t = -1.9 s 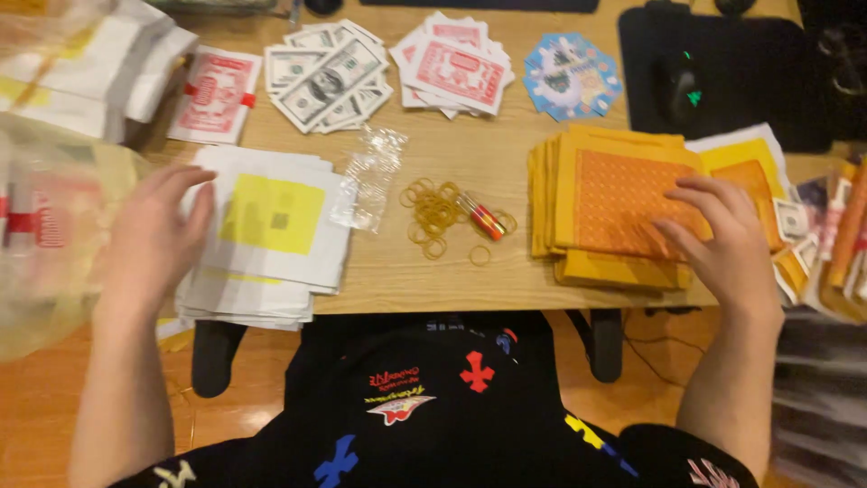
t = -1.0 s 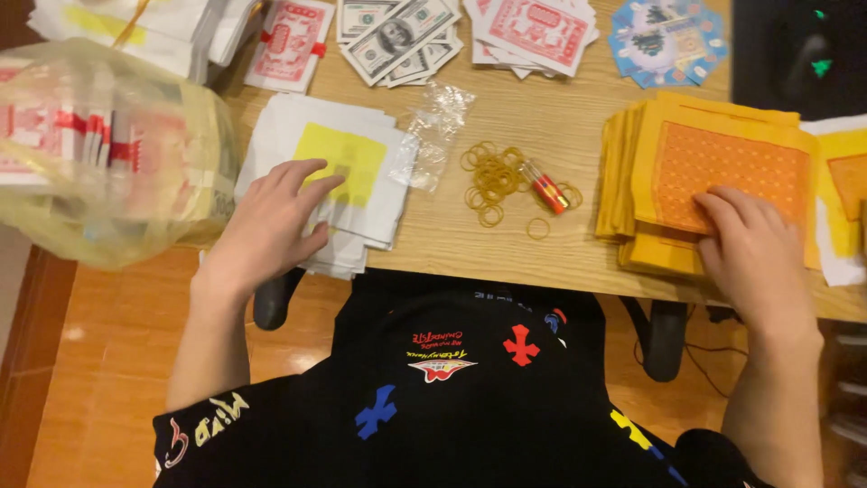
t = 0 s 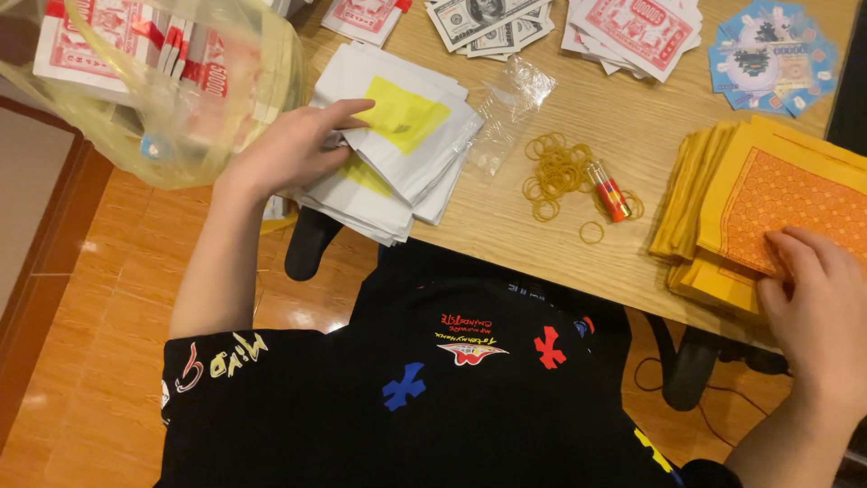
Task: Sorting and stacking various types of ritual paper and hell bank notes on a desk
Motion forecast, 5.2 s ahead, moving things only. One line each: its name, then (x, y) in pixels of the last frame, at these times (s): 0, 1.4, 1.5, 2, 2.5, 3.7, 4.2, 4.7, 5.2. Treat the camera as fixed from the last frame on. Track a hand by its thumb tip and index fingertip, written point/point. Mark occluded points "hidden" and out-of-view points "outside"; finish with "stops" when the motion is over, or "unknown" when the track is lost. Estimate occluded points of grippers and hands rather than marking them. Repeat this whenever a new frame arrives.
white joss paper sheets with yellow square: (404, 119) (401, 102) (468, 124) (670, 167) (689, 166) (685, 202) (655, 224) (724, 191) (668, 206)
orange patterned joss paper sheets: (802, 214) outside outside (816, 109) (804, 67) (760, 119) (689, 183) (762, 87) (704, 168)
left hand: (342, 154)/(371, 105) (366, 106)/(377, 58) (426, 126)/(448, 72) (674, 80)/(666, 86) (681, 77)/(651, 107) (682, 152)/(678, 144) (691, 222)/(684, 173) (603, 177)/(610, 158) (585, 156)/(613, 144)
right hand: (780, 281)/(772, 236) outside outside (778, 185)/(821, 141) (787, 194)/(790, 143) (786, 206)/(806, 168) (694, 235)/(694, 231) (816, 189)/(819, 167) (760, 224)/(742, 193)

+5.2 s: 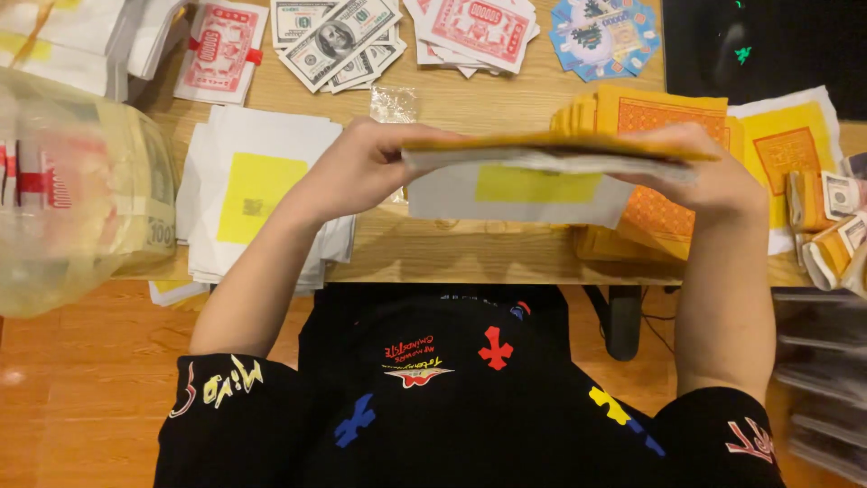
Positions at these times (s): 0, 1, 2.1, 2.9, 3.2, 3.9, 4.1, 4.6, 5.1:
white joss paper sheets with yellow square: (535, 184) (502, 107) (477, 92) hidden hidden (488, 47) (575, 5) outside outside
orange patterned joss paper sheets: (555, 142) (447, 171) (438, 169) (409, 149) (422, 160) (474, 116) (551, 118) (585, 112) (593, 102)
blue hell bank note: (604, 34) (604, 34) (586, 8) (433, 111) (411, 125) (445, 135) (526, 122) (564, 116) (576, 106)
imitation hundred-dollar note: (339, 38) (339, 38) (339, 38) (339, 38) (339, 38) (339, 38) (339, 38) (364, 23) (349, 1)
left hand: (443, 161)/(464, 144) (437, 157)/(457, 162) (430, 156)/(439, 146) (396, 107)/(402, 97) (394, 108)/(410, 113) (452, 141)/(429, 100) (371, 55)/(374, 48) (338, 66)/(343, 22) (365, 6)/(345, 31)
right hand: (618, 177)/(598, 154) (590, 14)/(571, 29) (608, 42)/(612, 23) (463, 125)/(453, 115) (435, 130)/(439, 101) (477, 149)/(490, 126) (548, 129)/(557, 112) (587, 123)/(594, 100) (588, 109)/(594, 85)

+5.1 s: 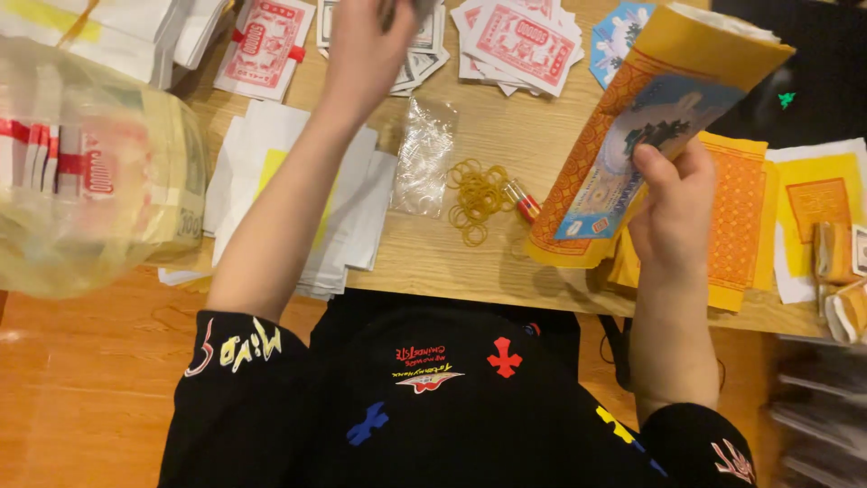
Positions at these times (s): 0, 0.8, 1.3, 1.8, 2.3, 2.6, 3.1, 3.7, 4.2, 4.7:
white joss paper sheets with yellow square: (725, 23) (594, 7) hidden hidden hidden hidden hidden hidden (537, 80) hidden
orange patterned joss paper sheets: (643, 140) (568, 133) (369, 116) (387, 120) (423, 122) (472, 146) (460, 143) (499, 200) (525, 176) (413, 135)
blue hell bank note: (643, 156) (568, 144) (358, 99) (376, 107) (419, 114) (474, 86) (449, 81) (477, 128) (520, 147) (388, 84)
red hell bank note: (523, 45) (523, 45) (523, 45) (503, 32) (531, 58) (505, 167) (502, 152) (492, 219) (531, 212) (434, 153)
left hand: (422, 20)/(400, 43) (535, 132)/(547, 108) (356, 104)/(355, 84) (372, 109)/(375, 96) (411, 116)/(415, 97) (449, 124)/(469, 104) (451, 132)/(451, 110) (483, 170)/(501, 154) (506, 185)/(494, 145) (401, 148)/(392, 113)
right hand: (638, 147)/(646, 123) (572, 142)/(587, 113) (539, 30)/(533, 13) (521, 77)/(509, 15) (567, 78)/outside (526, 154)/(487, 145) (523, 149)/(539, 85) (530, 308)/(526, 178) (542, 188)/(557, 158) (479, 199)/(487, 170)

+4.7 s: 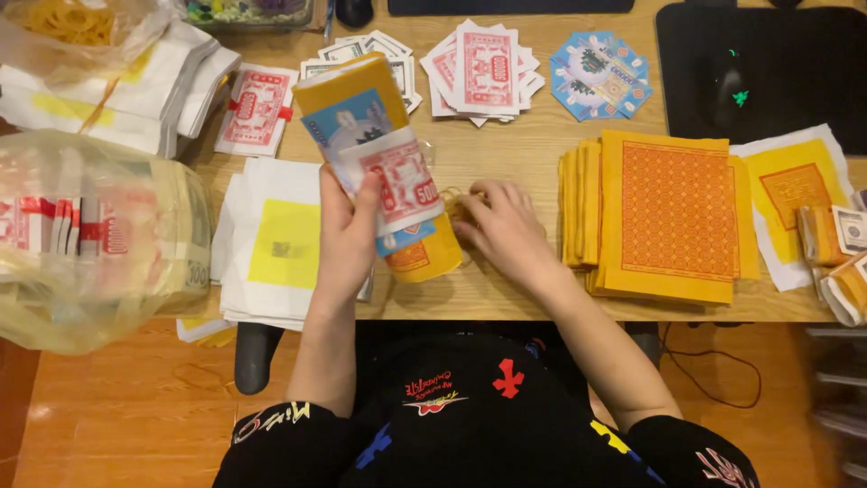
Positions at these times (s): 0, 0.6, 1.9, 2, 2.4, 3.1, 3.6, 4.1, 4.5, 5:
white joss paper sheets with yellow square: hidden hidden (471, 105) (487, 118) (462, 141) (523, 198) (592, 92) (541, 67) (553, 52) (557, 12)
orange patterned joss paper sheets: (382, 169) (443, 208) (465, 202) (475, 201) (477, 154) (522, 217) (541, 153) (515, 148) (524, 153) (525, 150)
blue hell bank note: (355, 129) (431, 164) (456, 164) (472, 172) (469, 179) (463, 193) (526, 145) (507, 134) (519, 124) (527, 84)
red hell bank note: (396, 182) (452, 217) (469, 222) (476, 228) (483, 208) (502, 155) (508, 208) (492, 200) (504, 200) (516, 178)
yellow rubber band: hidden (495, 194) (532, 180) (524, 188) (517, 197) (455, 178) hidden hidden hidden hidden
left hand: (373, 183)/(362, 153) (428, 202)/(430, 166) (446, 201)/(444, 175) (457, 208)/(453, 185) (508, 212)/(484, 195) (381, 222)/(456, 172) (473, 183)/(464, 120) (464, 161)/(471, 148) (475, 159)/(488, 145) (465, 164)/(467, 124)
right hand: (457, 221)/(461, 194) (476, 198)/(474, 190) (504, 202)/(516, 143) (491, 205)/(505, 149) (502, 178)/(540, 124) (515, 197)/(539, 179) (548, 171)/(580, 139) (529, 169)/(530, 151) (536, 156)/(534, 149) (542, 149)/(547, 185)

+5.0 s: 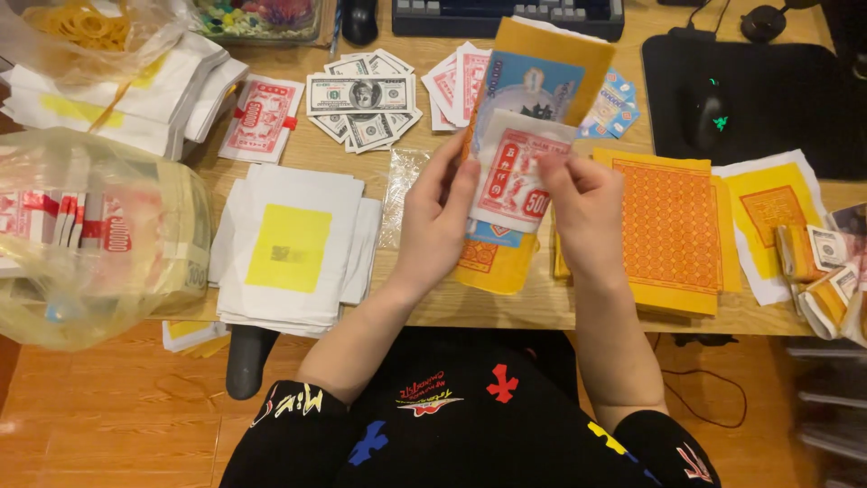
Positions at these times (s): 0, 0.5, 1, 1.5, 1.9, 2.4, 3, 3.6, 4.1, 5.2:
white joss paper sheets with yellow square: (558, 30) (444, 125) hidden hidden hidden hidden hidden hidden hidden hidden
orange patterned joss paper sheets: (526, 156) (495, 159) (839, 244) hidden hidden hidden hidden hidden hidden (801, 180)
blue hell bank note: (528, 95) (445, 172) (806, 188) hidden hidden hidden hidden hidden hidden hidden
red hell bank note: (522, 174) (517, 224) (851, 237) (828, 184) (816, 158) hidden hidden hidden hidden (797, 173)
white joss paper sheets with yellow square: (289, 248) (289, 248) (289, 248) (289, 248) (289, 248) (289, 248) (283, 245) (276, 242) (400, 217) (541, 222)
orange patterned joss paper sheets: (660, 228) (660, 228) (660, 228) (660, 228) (660, 228) (646, 210) (658, 217) (662, 228) (646, 217) (585, 107)
left hand: (470, 167)/(472, 130) (427, 187)/(429, 162) (495, 237)/(504, 234) (472, 225)/(483, 231) (475, 225)/(485, 233) (267, 189)/(270, 175) (276, 234)/(240, 222) (253, 223)/(231, 179) (346, 198)/(348, 179) (509, 178)/(495, 196)
right hand: (541, 156)/(545, 191) (513, 263)/(521, 234) (832, 279)/(832, 264) outside (789, 174)/(832, 168) (698, 202)/(716, 206) (689, 218)/(711, 218) (711, 228)/(718, 234) (714, 221)/(731, 199) (600, 214)/(627, 163)

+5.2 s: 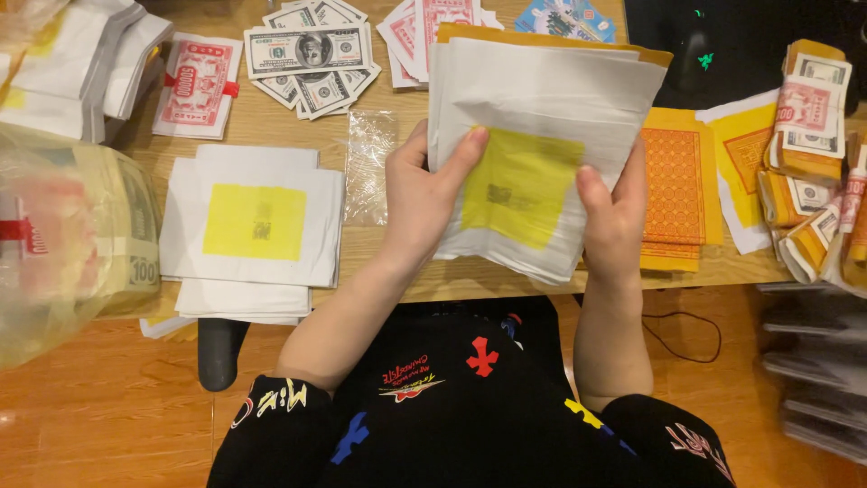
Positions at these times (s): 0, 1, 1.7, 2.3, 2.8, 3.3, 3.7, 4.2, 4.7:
white joss paper sheets with yellow square: (523, 183) (522, 211) (517, 200) (464, 306) (511, 235) (499, 211) (461, 187) (399, 172) (406, 170)
orange patterned joss paper sheets: (569, 43) (509, 158) (535, 126) (501, 276) (466, 215) (445, 190) (399, 174) (323, 140) (344, 146)
blue hell bank note: (566, 19) (566, 19) (566, 19) (566, 19) (566, 19) (566, 19) (566, 19) (543, 45) (551, 39)
left hand: (485, 136)/(470, 157) (493, 206)/(503, 197) (435, 228)/(440, 192) (422, 264)/(452, 251) (465, 209)/(482, 190) (475, 197)/(432, 158) (409, 175)/(413, 157) (331, 145)/(339, 133) (353, 150)/(357, 135)
right hand: (588, 170)/(617, 109) (629, 231)/(600, 179) (596, 186)/(600, 143) (626, 234)/(569, 229) (563, 106)/(530, 83) (472, 168)/(490, 115) (457, 128)/(450, 89) (542, 13)/(541, 23) (564, 62)/(568, 27)

